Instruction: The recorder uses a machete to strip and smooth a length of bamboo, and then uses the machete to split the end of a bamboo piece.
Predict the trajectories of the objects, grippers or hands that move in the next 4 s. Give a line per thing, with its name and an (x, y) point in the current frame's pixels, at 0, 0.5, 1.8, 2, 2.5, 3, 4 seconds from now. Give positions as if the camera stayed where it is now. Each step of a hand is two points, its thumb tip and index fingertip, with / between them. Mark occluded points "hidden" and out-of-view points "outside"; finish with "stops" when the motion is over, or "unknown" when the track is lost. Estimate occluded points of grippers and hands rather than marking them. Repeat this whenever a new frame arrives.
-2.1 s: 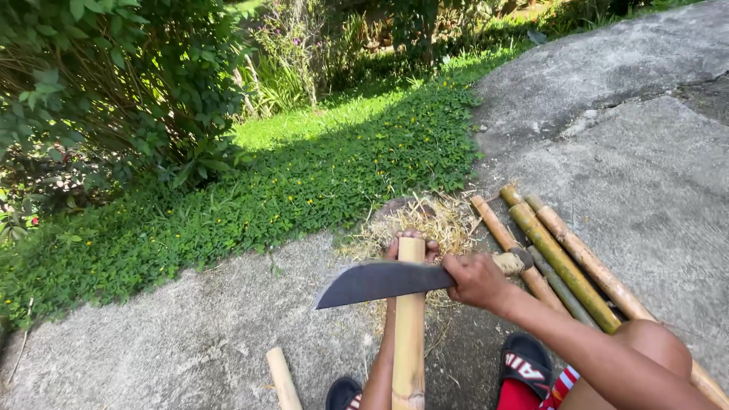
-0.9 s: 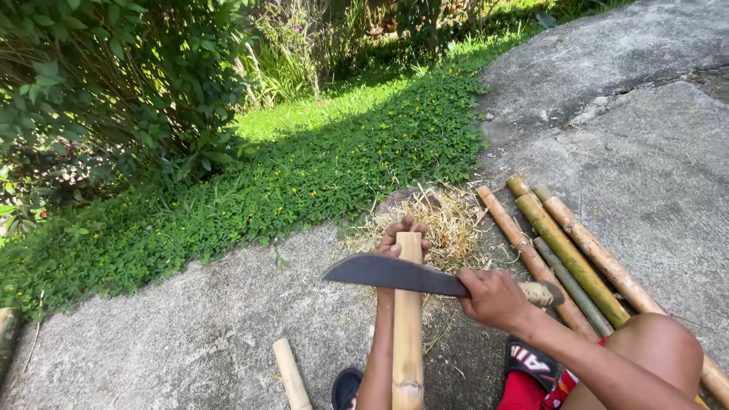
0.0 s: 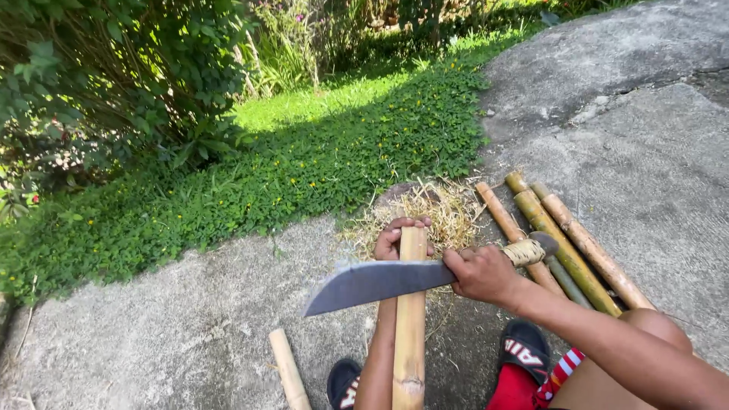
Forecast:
machete with wrapped handle: (431, 273) (434, 273) (436, 268) (435, 261) (440, 245) (444, 244) (448, 254)
left hand: (396, 232)/(409, 223) (401, 236)/(413, 228) (402, 233)/(408, 226) (400, 233)/(407, 227) (385, 231)/(402, 230) (390, 229)/(403, 227) (411, 234)/(420, 220)
right hand: (453, 269)/(457, 258) (451, 255)/(462, 254) (462, 273)/(462, 260) (458, 267)/(461, 251) (460, 254)/(465, 243) (459, 256)/(467, 248) (471, 263)/(469, 249)

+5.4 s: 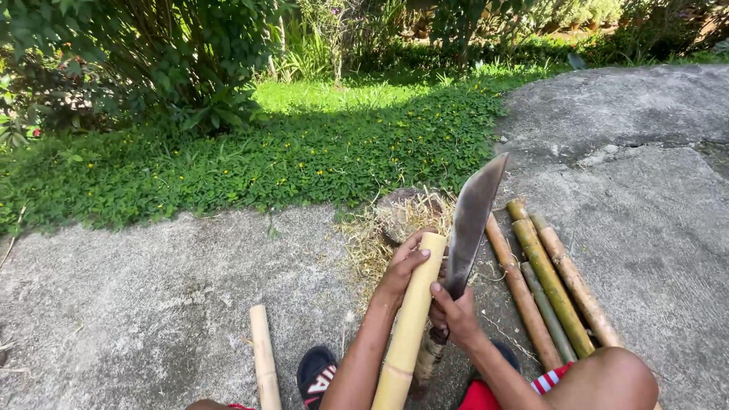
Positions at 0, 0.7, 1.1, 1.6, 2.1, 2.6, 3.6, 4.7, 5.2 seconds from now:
machete with wrapped handle: (460, 264) (472, 277) (466, 266) (461, 257) (459, 257) (456, 255) (447, 269) (448, 250) (443, 249)
left hand: (427, 253)/(434, 230) (440, 259)/(439, 224) (437, 256)/(442, 228) (404, 219)/(445, 239) (397, 226)/(448, 240) (392, 218)/(438, 236) (389, 218)/(435, 237) (383, 213)/(425, 229) (372, 211)/(423, 225)
right hand: (434, 286)/(432, 289) (442, 300)/(433, 296) (473, 294)/(462, 287) (478, 269)/(487, 264) (476, 265)/(483, 264) (472, 263)/(477, 259) (465, 274)/(469, 267) (464, 259)/(467, 254) (457, 252)/(463, 251)

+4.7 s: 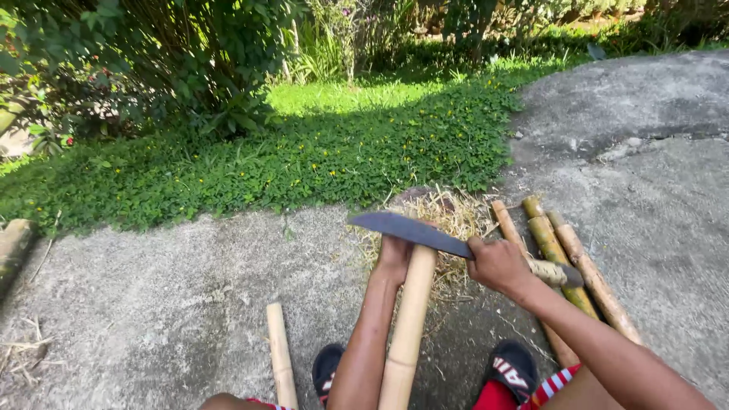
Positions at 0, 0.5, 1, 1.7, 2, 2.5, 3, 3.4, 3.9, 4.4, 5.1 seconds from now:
machete with wrapped handle: (456, 246) (451, 245) (446, 257) (436, 271) (458, 229) (471, 286) (473, 292) (468, 244) (436, 180) (455, 188) (486, 202)
pale yellow scraped bamboo tube: (409, 323) (409, 319) (405, 322) (401, 318) (402, 311) (335, 267) (269, 222) (292, 264) (326, 279) (401, 292) (405, 299)
left hand: (390, 210)/(432, 226) (379, 208)/(430, 222) (376, 217)/(422, 228) (378, 214)/(412, 221) (412, 257)/(419, 264) (349, 256)/(342, 242) (276, 213)/(268, 206) (285, 264)/(293, 253) (316, 298)/(311, 283) (371, 361)/(352, 335) (440, 259)/(407, 192)
right hand: (472, 255)/(476, 250) (465, 248)/(471, 247) (462, 259)/(467, 256) (456, 274)/(456, 263) (468, 249)/(467, 247) (466, 309)/(459, 314) (461, 315)/(463, 321) (468, 261)/(448, 249) (453, 181)/(421, 173) (441, 210)/(430, 209) (447, 221)/(452, 207)

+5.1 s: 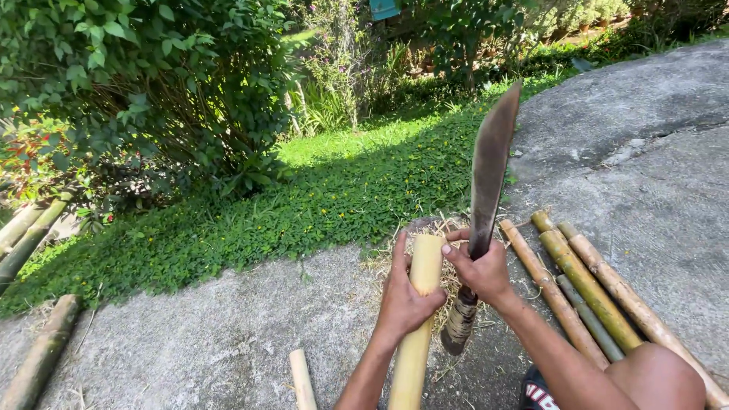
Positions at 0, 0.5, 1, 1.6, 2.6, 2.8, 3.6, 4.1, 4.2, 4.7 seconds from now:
machete with wrapped handle: (481, 228) (472, 227) (445, 272) (445, 275) (443, 273) (442, 265) (442, 247) (438, 264) (435, 252) (438, 251)
left hand: (443, 291)/(400, 229) (444, 284)/(415, 223) (410, 219)/(424, 215) (410, 222)/(428, 226) (399, 223)/(424, 233) (399, 224)/(420, 232) (394, 226)/(422, 233) (389, 224)/(417, 234) (389, 228)/(416, 237) (387, 226)/(422, 232)
right hand: (445, 251)/(449, 237) (452, 250)/(451, 255) (450, 283)/(466, 273) (468, 269)/(467, 267) (463, 264)/(458, 258) (461, 251)/(464, 258) (458, 250)/(461, 254) (455, 268)/(453, 263) (456, 254)/(457, 252) (456, 258)/(456, 258)

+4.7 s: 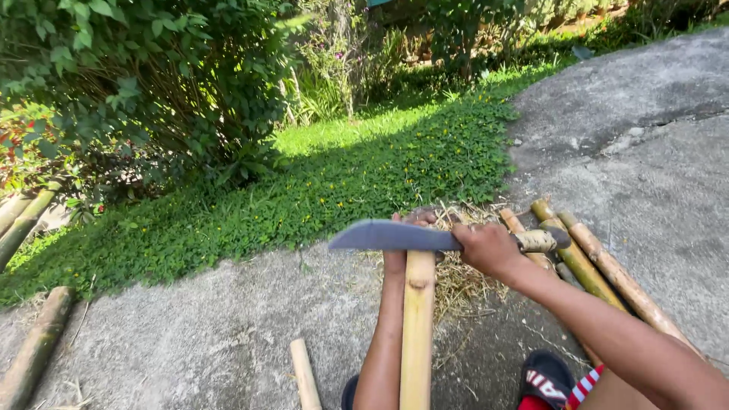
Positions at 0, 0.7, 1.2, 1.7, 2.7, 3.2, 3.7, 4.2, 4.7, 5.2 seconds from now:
machete with wrapped handle: (444, 240) (438, 281) (453, 243) (446, 245) (436, 275) (441, 250) (443, 245) (471, 285) (496, 270) (435, 278)
left hand: (394, 215)/(430, 221) (398, 217)/(428, 217) (382, 221)/(421, 228) (372, 217)/(417, 223) (369, 222)/(414, 228) (377, 220)/(415, 225) (377, 221)/(417, 227) (416, 242)/(423, 224) (411, 237)/(428, 226) (412, 230)/(434, 226)
right hand: (462, 247)/(463, 247) (456, 258)/(459, 256) (467, 241)/(468, 241) (457, 251)/(460, 251) (452, 256)/(454, 259) (455, 242)/(459, 244) (456, 253)/(457, 253) (460, 287)/(467, 295) (490, 287)/(482, 290) (455, 278)/(454, 271)

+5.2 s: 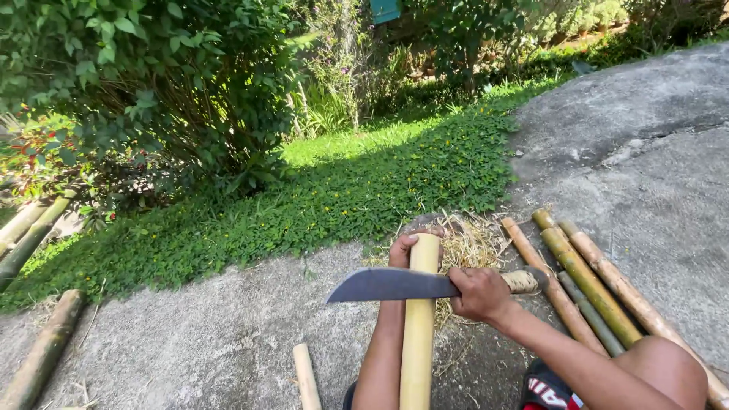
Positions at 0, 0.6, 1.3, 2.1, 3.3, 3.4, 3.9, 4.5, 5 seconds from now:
machete with wrapped handle: (439, 286) (440, 281) (437, 268) (447, 253) (446, 264) (443, 262) (440, 284) (441, 261) (444, 272)
right hand: (458, 285)/(457, 279) (460, 274)/(458, 266) (458, 274)/(458, 270) (463, 269)/(464, 266) (461, 266)/(464, 268) (462, 271)/(465, 274) (457, 281)/(459, 283) stops

